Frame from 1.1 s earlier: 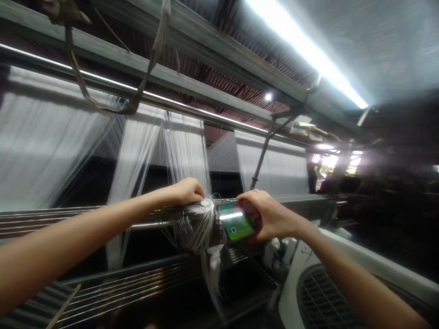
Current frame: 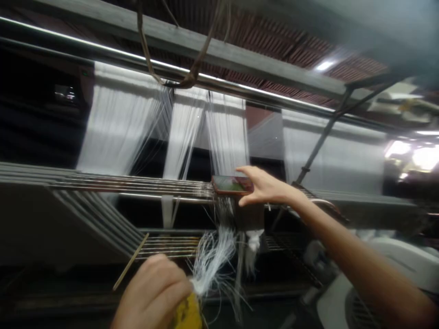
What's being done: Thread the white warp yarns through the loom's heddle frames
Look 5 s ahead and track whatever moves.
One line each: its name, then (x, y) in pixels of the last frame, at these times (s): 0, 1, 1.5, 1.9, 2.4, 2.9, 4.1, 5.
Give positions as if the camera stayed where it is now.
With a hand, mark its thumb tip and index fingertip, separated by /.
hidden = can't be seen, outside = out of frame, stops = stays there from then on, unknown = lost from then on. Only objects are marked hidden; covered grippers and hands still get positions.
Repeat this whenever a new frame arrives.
smartphone in orange case: (232, 185) (246, 187) stops
thin wooden stick: (131, 261) (131, 261) (131, 261) (131, 261) (130, 259) (145, 254) (186, 256) (186, 256)
bunch of white yarn ends: (213, 259) (214, 260) (217, 247) (219, 241) (217, 245) (225, 248) (226, 234) (223, 236)
right hand: (239, 208)/(235, 174) (212, 301)/(194, 307) unknown

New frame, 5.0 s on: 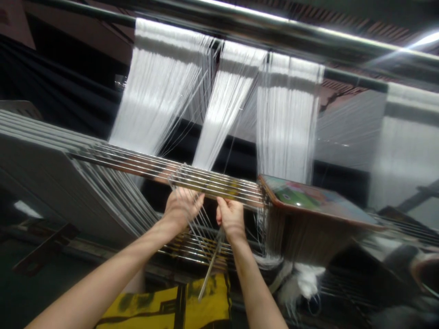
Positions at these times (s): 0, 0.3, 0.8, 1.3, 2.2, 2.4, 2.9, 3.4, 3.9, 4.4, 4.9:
bunch of white yarn ends: (264, 261) (260, 254) (270, 265) (269, 262) (272, 264) (272, 261) (271, 266) stops
left hand: (202, 198)/(202, 201) (198, 197)/(198, 200) (204, 197)/(200, 201) (206, 201)/(202, 204) (214, 216)/(213, 220) (206, 222)/(202, 225) (200, 226)/(200, 227) (198, 226)/(198, 226) (198, 230)/(201, 229) (196, 228)/(197, 234) (200, 233)/(200, 240)
right hand: (218, 194)/(219, 214) (210, 191)/(212, 211) (224, 199)/(223, 216) (226, 200)/(222, 216) (229, 209)/(221, 204) (220, 217)/(212, 216) (215, 222)/(206, 218) (214, 227)/(205, 223) (211, 228)/(203, 225) (210, 227)/(202, 225) (206, 229)/(202, 226)

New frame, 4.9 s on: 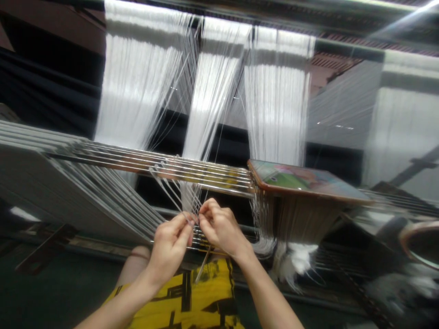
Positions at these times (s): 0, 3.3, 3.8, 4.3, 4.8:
thin wooden stick: (204, 262) (157, 241) (203, 258) stops
bunch of white yarn ends: (263, 247) (243, 259) (262, 251) (261, 242) (259, 238)
left hand: (194, 222)/(195, 228) (162, 250)/(159, 273) (199, 234)/(212, 226) (192, 182)/(188, 198) (190, 187)/(190, 195)
right hand: (201, 217)/(197, 215) (244, 217)/(243, 210) (211, 198)/(201, 195) (207, 181)/(211, 202) (203, 183)/(207, 203)

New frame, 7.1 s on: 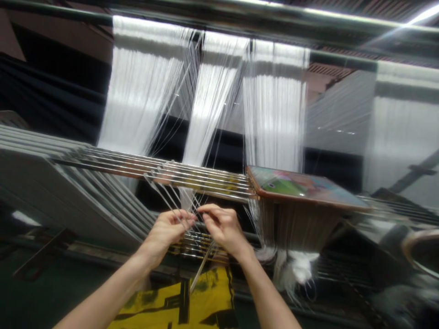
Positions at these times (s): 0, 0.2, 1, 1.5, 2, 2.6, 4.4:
thin wooden stick: (201, 267) (201, 267) (201, 267) (201, 267) (201, 267) (201, 267) (148, 245)
bunch of white yarn ends: (265, 253) (265, 252) (264, 251) (266, 253) (265, 253) (263, 256) (231, 258)
left hand: (199, 220)/(195, 220) (199, 222)/(197, 220) (197, 231)/(195, 225) (190, 223)/(192, 225) (189, 229)/(192, 235) (186, 243)/(192, 236) (150, 252)/(149, 267)
right hand: (205, 215)/(196, 214) (204, 215)/(199, 214) (204, 217)/(200, 216) (203, 219)/(197, 218) (200, 225)/(194, 225) (195, 230)/(190, 228) (236, 217)/(237, 212)

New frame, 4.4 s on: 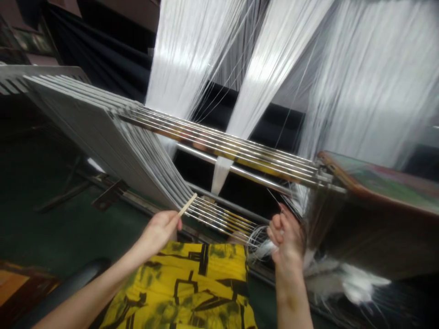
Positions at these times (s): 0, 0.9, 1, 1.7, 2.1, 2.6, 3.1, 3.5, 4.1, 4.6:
thin wooden stick: (184, 209) (232, 243) stops
bunch of white yarn ends: (262, 245) (297, 246) (301, 249) (301, 249) (305, 253) (299, 247) (305, 253) (309, 254) (302, 253) (305, 252)
left hand: (185, 216)/(183, 227) (226, 163)/(224, 173) (226, 167)/(225, 175) (227, 169)/(225, 173) (233, 170)/(229, 176) (235, 173)/(230, 175) (244, 192)/(246, 177) (233, 189)/(229, 193) (230, 201)/(227, 201) (228, 203)/(227, 206)
right hand: (276, 208)/(274, 202) (244, 168)/(239, 190) (248, 167)/(243, 191) (245, 168)/(240, 190) (260, 177)/(256, 196) (258, 176)/(251, 187) (259, 178)/(253, 185) (247, 195)/(236, 192) (237, 197)/(232, 196) (236, 201)/(231, 199)

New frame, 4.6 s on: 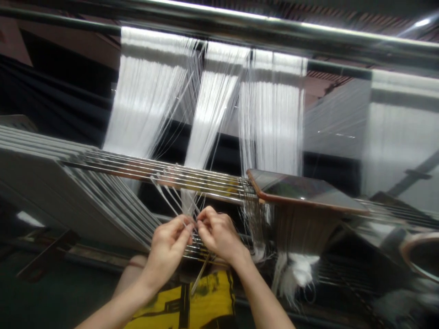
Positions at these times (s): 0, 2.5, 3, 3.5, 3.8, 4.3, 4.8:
thin wooden stick: (200, 273) (183, 314) (164, 244) (202, 267) stops
bunch of white yarn ends: (259, 253) hidden (229, 260) (257, 258) (255, 254) stops
left hand: (193, 226)/(193, 230) (180, 302)/(172, 328) (165, 257)/(164, 276) (201, 237)/(211, 229) (192, 189)/(191, 202) (189, 191)/(190, 199) (190, 192)/(190, 196)

